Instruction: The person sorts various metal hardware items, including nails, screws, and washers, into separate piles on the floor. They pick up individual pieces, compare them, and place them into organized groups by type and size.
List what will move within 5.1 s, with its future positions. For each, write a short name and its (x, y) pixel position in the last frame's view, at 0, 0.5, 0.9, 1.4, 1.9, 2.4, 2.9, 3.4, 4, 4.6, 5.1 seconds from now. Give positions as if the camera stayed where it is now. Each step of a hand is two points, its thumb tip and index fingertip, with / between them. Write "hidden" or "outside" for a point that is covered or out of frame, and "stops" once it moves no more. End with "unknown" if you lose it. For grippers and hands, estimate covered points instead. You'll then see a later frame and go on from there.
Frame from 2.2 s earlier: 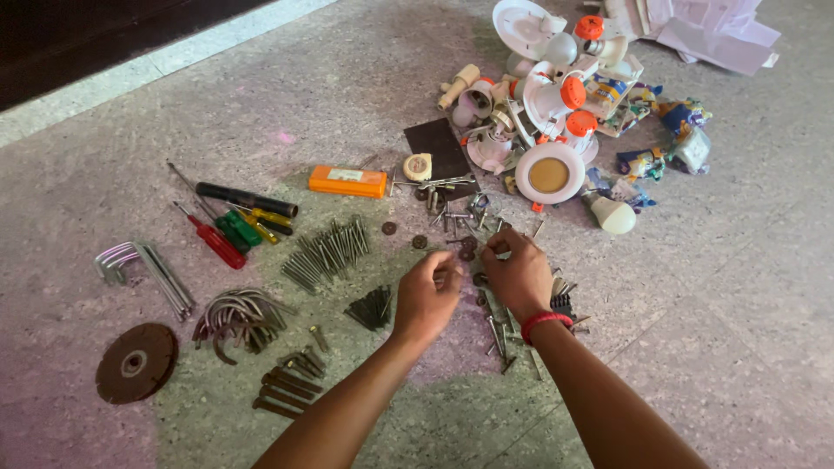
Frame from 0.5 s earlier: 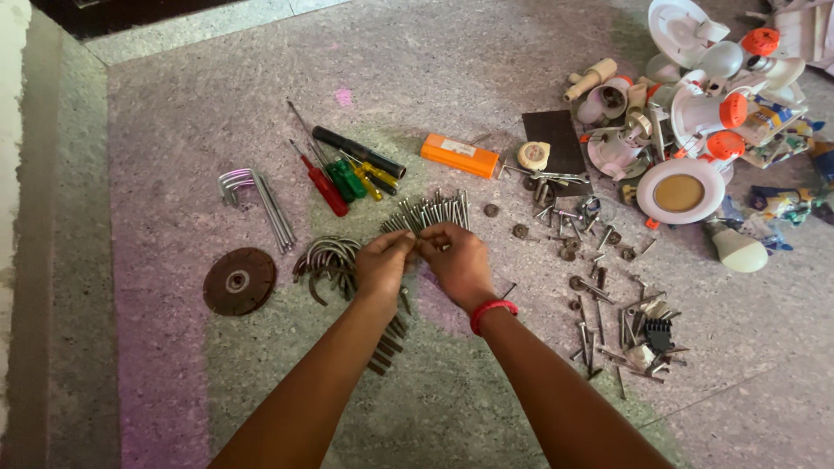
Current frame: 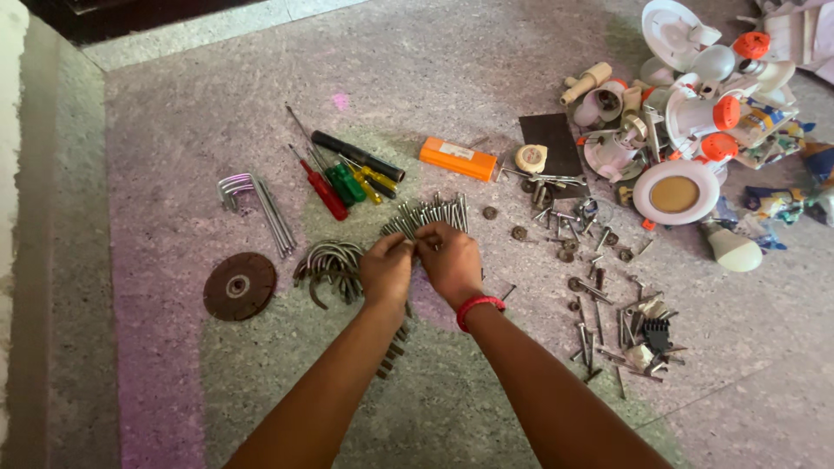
silver screw: hidden hidden hidden hidden hidden hidden hidden (610, 267) (612, 292) (666, 305) (700, 308)
left hand: (408, 242)/(406, 235) (459, 246)/(459, 236) (503, 248)/(500, 240) (521, 255)/(519, 247) (522, 249)/(524, 246) (483, 243)/(488, 256) (502, 258)/(497, 264) (565, 305)/(566, 276) (588, 290)/(599, 279) (601, 293)/(595, 294) (599, 295)/(593, 291)
right hand: (419, 242)/(420, 232) (484, 247)/(486, 238) (565, 254)/(563, 242) (575, 249)/(569, 238) (567, 230)/(568, 225) (510, 269)/(510, 266) (520, 275)/(516, 270) (611, 278)/(610, 269) (628, 305)/(626, 303) (679, 309)/(678, 307) (713, 308)/(714, 305)

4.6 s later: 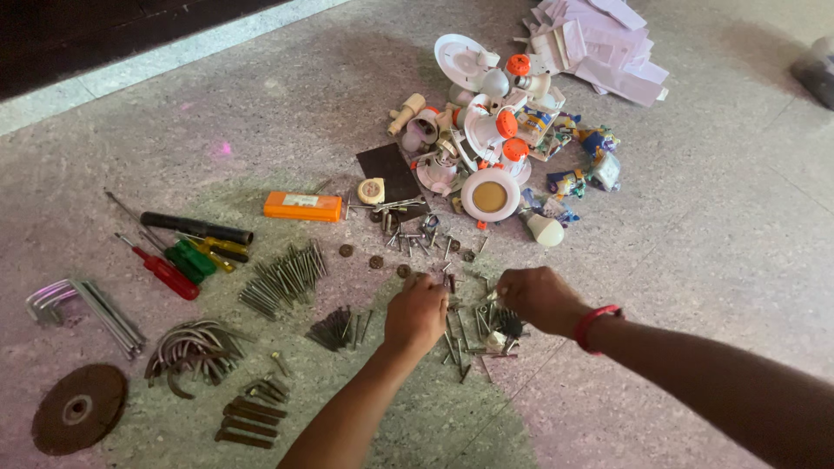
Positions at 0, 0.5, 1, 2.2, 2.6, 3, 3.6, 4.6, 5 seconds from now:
silver screw: (493, 294) (512, 291) (503, 275) (422, 265) (378, 266) (322, 264) (301, 257) hidden hidden
left hand: (445, 299)/(441, 301) (443, 301)/(437, 300) (484, 288)/(488, 294) (426, 274)/(421, 271) (386, 276)/(380, 268) (333, 280)/(321, 274) (309, 269)/(310, 260) (433, 325)/(421, 313) (441, 330)/(424, 313)
right hand: (502, 296)/(502, 293) (519, 289)/(521, 286) (513, 278)/(510, 268) (434, 263)/(428, 259) (384, 256)/(380, 260) (321, 252)/(322, 251) (300, 251)/(304, 249) (468, 318)/(464, 307) (454, 323)/(460, 320)

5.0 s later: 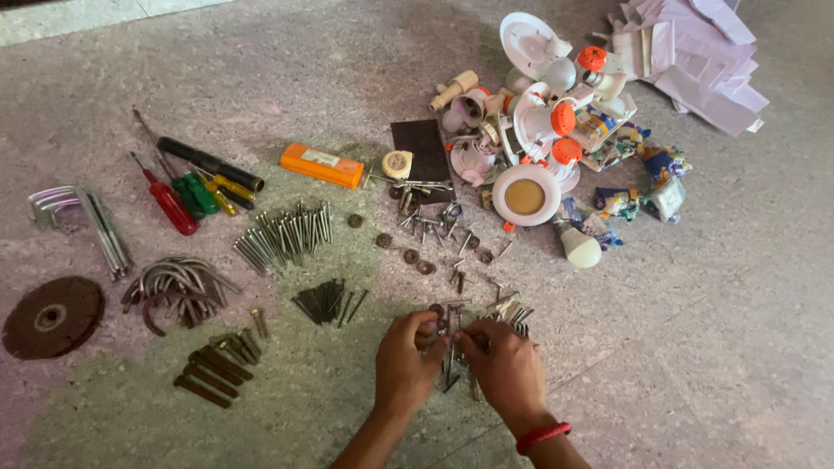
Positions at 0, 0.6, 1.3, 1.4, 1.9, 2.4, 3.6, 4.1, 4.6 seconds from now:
long silver nail: (457, 328) (461, 330) (452, 315) (447, 314) (431, 279) (404, 271) (311, 228) hidden hidden
left hand: (447, 341)/(433, 318) (442, 346)/(430, 315) (439, 315)/(441, 312) (438, 312)/(442, 306) (428, 300)/(431, 291) (396, 293)/(410, 292) (322, 270)/(337, 266) (349, 272)/(356, 265) (402, 263)/(392, 249)
right hand: (462, 337)/(470, 336) (469, 332)/(469, 331) (461, 305)/(455, 311) (455, 305)/(447, 310) (438, 283)/(433, 281) (413, 284)/(405, 278) (310, 224)/(317, 226) (373, 233)/(373, 231) (438, 246)/(437, 243)

